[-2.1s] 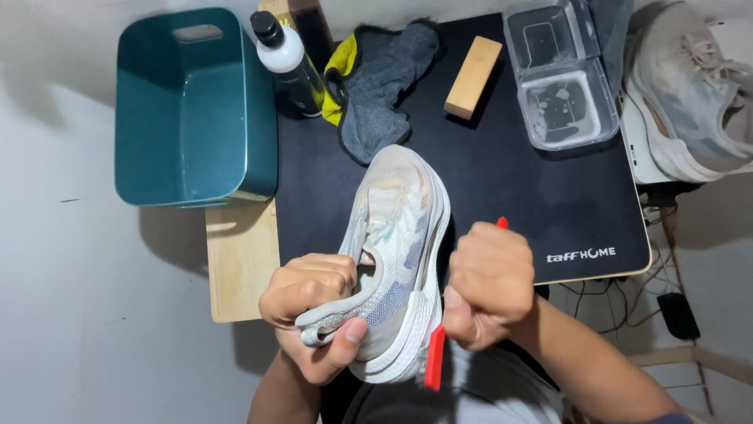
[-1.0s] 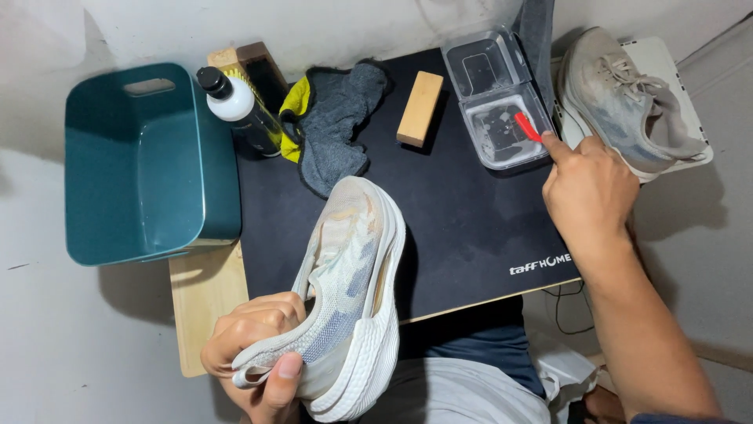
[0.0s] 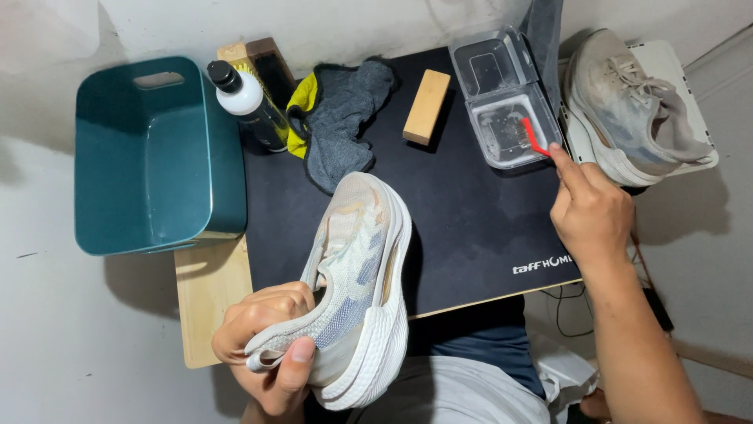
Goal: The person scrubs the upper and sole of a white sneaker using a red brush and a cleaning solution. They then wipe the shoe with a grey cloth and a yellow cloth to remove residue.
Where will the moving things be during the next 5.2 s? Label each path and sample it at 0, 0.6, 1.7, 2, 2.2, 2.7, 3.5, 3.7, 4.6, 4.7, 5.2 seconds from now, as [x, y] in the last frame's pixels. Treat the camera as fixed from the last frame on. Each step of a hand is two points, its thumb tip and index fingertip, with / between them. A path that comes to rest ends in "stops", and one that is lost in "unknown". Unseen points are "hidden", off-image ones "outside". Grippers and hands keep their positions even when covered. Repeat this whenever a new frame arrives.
white sneaker: [353, 292] [353, 292] [342, 285] [351, 288] [352, 286] [382, 285] [388, 279] stops
red scrubbing brush: [541, 148] [539, 159] [560, 201] [480, 265] [453, 294] [444, 338] [480, 304] [473, 318] [465, 288] [462, 302] [474, 309]
left hand: [309, 337]/[292, 347] [326, 308]/[295, 330] [319, 248]/[287, 297] [323, 247]/[294, 296] [321, 248]/[294, 296] [373, 240]/[356, 276] [371, 239]/[329, 290] [380, 244]/[343, 296] [395, 251]/[352, 300] [399, 255]/[350, 306] [394, 257]/[352, 307]
right hand: [570, 173]/[554, 148] [570, 178]/[549, 158] [592, 195]/[541, 220] [492, 239]/[511, 276] [482, 250]/[500, 288] [469, 275]/[506, 310] [541, 240]/[561, 285] [525, 261]/[529, 275] [512, 219]/[544, 260] [503, 234]/[539, 272] [509, 238]/[544, 279]

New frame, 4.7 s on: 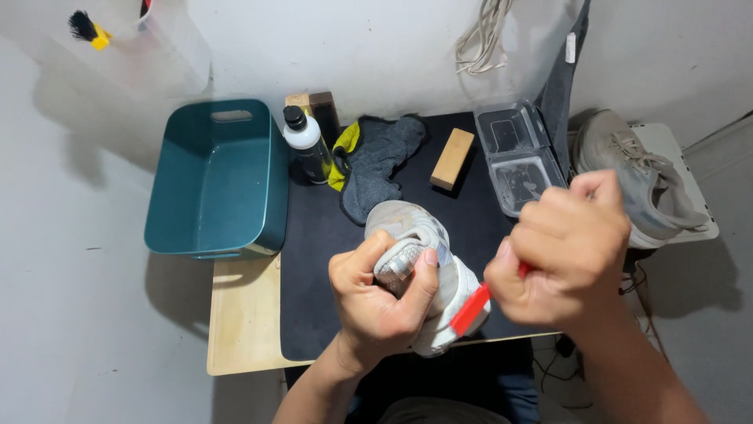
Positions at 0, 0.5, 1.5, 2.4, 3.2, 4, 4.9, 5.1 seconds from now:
white sneaker: [426, 271] [425, 272] [391, 286] [371, 297] [365, 296] [404, 252] [453, 242] [439, 239]
red scrubbing brush: [482, 294] [491, 302] [452, 293] [429, 293] [430, 292] [481, 285] [509, 252] [488, 264]
left hand: [433, 252]/[390, 290] [429, 254]/[392, 292] [370, 295]/[339, 320] [330, 326]/[314, 340] [318, 335]/[300, 339] [382, 244]/[368, 256] [472, 214]/[432, 233] [456, 221]/[411, 236]
right hand: [518, 241]/[545, 273] [522, 245]/[549, 280] [460, 245]/[488, 271] [437, 251]/[460, 274] [440, 253]/[467, 279] [480, 242]/[493, 292] [533, 212]/[563, 249] [512, 218]/[541, 255]

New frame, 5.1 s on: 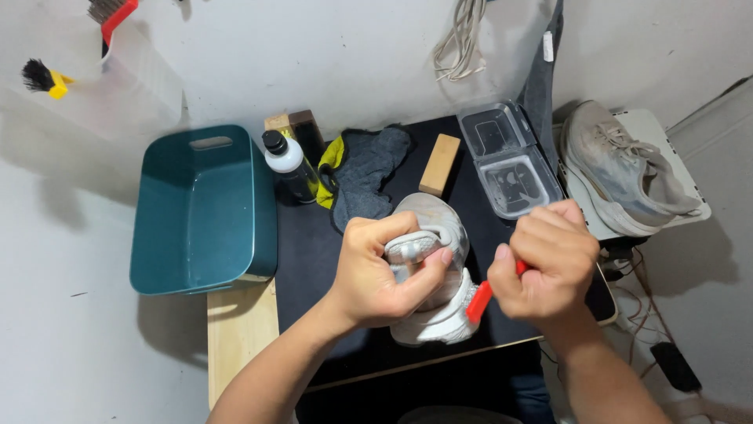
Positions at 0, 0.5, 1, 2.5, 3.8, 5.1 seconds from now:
white sneaker: [433, 271] [409, 286] [384, 292] [393, 290] [400, 224] [381, 218]
red scrubbing brush: [486, 291] [445, 332] [411, 342] [408, 349] [482, 313] [381, 287]
left hand: [448, 250]/[404, 269] [388, 307]/[351, 324] [336, 344]/[317, 356] [363, 349]/[342, 366] [361, 251]/[340, 274] [362, 250]/[332, 279]
right hand: [506, 241]/[539, 279] [455, 280]/[489, 309] [420, 300]/[444, 320] [418, 313]/[446, 335] [499, 262]/[519, 299] [389, 247]/[410, 265]

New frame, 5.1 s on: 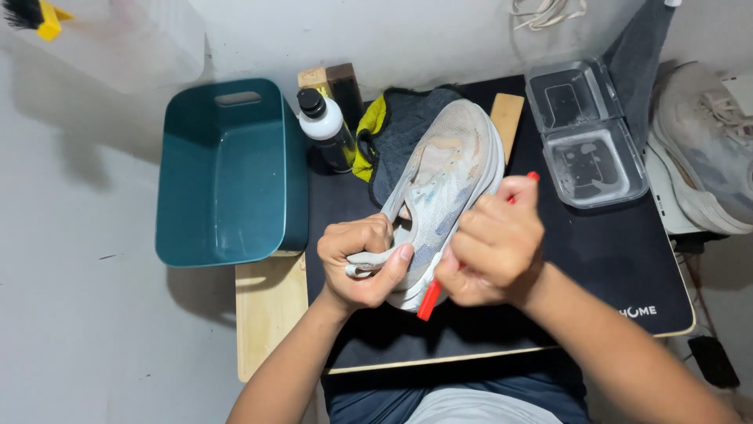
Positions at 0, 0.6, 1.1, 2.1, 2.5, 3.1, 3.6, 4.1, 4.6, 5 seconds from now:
white sneaker: [438, 203] [440, 200] [440, 203] [441, 205] [444, 209] [447, 209] [447, 211] [446, 217] [437, 284] [422, 285]
red scrubbing brush: [435, 287] [427, 307] [440, 292] [451, 281] [468, 244] [470, 259] [470, 279] [500, 244] [540, 100] [495, 95]
wooden block brush: [506, 120] [506, 120] [506, 120] [506, 120] [506, 120] [506, 120] [506, 120] [506, 120] [510, 123] [496, 97]
left hand: [413, 241]/[375, 271] [417, 243]/[379, 274] [419, 247]/[383, 276] [422, 249]/[385, 277] [423, 247]/[386, 277] [424, 246]/[386, 276] [432, 253]/[393, 284] [420, 253]/[381, 284] [403, 327]/[364, 354] [396, 335]/[353, 356]
right hand: [449, 242]/[471, 263] [450, 245]/[472, 266] [459, 245]/[479, 265] [470, 237]/[489, 260] [493, 206]/[512, 232] [493, 220]/[512, 249] [486, 232]/[508, 259] [525, 203]/[544, 244] [511, 132]/[547, 120] [517, 128]/[517, 101]

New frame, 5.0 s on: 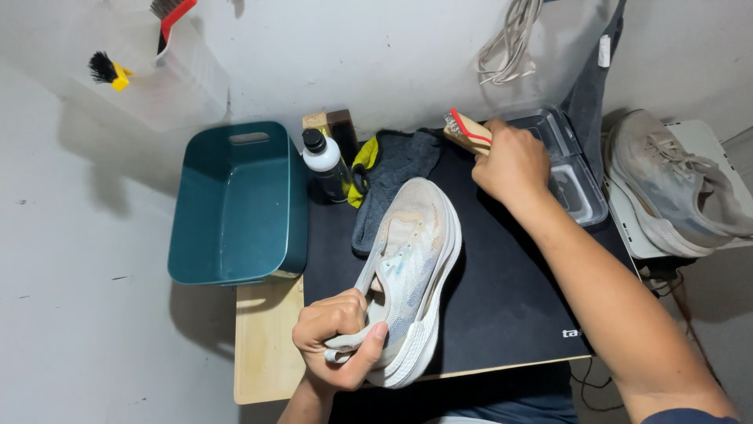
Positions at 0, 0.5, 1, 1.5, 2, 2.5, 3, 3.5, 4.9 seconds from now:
white sneaker: [406, 283] [407, 274] [433, 278] [432, 282] [427, 282] [427, 282] [425, 284] [434, 292] [441, 291]
red scrubbing brush: [469, 133] [454, 124] [518, 284] [591, 199] [581, 203] [570, 212] [577, 246] [512, 322] [429, 375]
wooden block brush: [469, 134] [454, 127] stops
left hand: [384, 326]/[347, 345] [365, 317]/[339, 340] [383, 314]/[356, 333] [371, 327]/[359, 328] [367, 328]/[362, 325] [366, 326]/[361, 323] [360, 328]/[353, 320] [430, 401]/[369, 339] [406, 367]/[370, 343]
right hand: [489, 160]/[489, 138] [457, 148]/[472, 99] [499, 296]/[502, 276] [614, 242]/[601, 199] [614, 240]/[591, 204] [598, 250]/[583, 216] [586, 264]/[585, 254] [521, 312]/[535, 344] [440, 350]/[475, 365]

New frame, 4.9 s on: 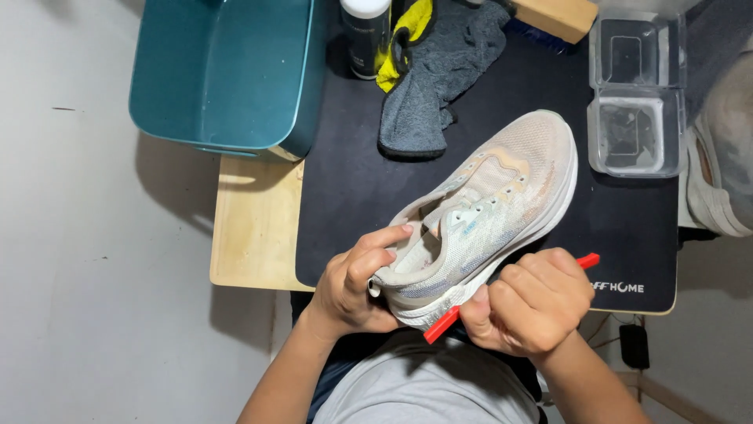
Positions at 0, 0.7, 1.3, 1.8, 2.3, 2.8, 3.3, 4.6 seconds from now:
white sneaker: [482, 219] [486, 217] [476, 217] [453, 212] [451, 210] [455, 212] [457, 211] [467, 168]
red scrubbing brush: [454, 313] [470, 298] [539, 291] [512, 277] [473, 270] [484, 261] [512, 246] [508, 207]
left hand: [416, 293]/[385, 261] [430, 296]/[393, 261] [425, 292]/[382, 246] [409, 292]/[364, 212] [422, 289]/[366, 217] [426, 296]/[372, 221] [427, 296]/[374, 224] [419, 237]/[385, 155]
right hand: [480, 291]/[510, 313] [495, 268]/[516, 293] [568, 258]/[593, 314] [545, 243]/[570, 296] [503, 239]/[526, 282] [527, 234]/[538, 282] [562, 224]/[567, 275] [552, 178]/[577, 230]

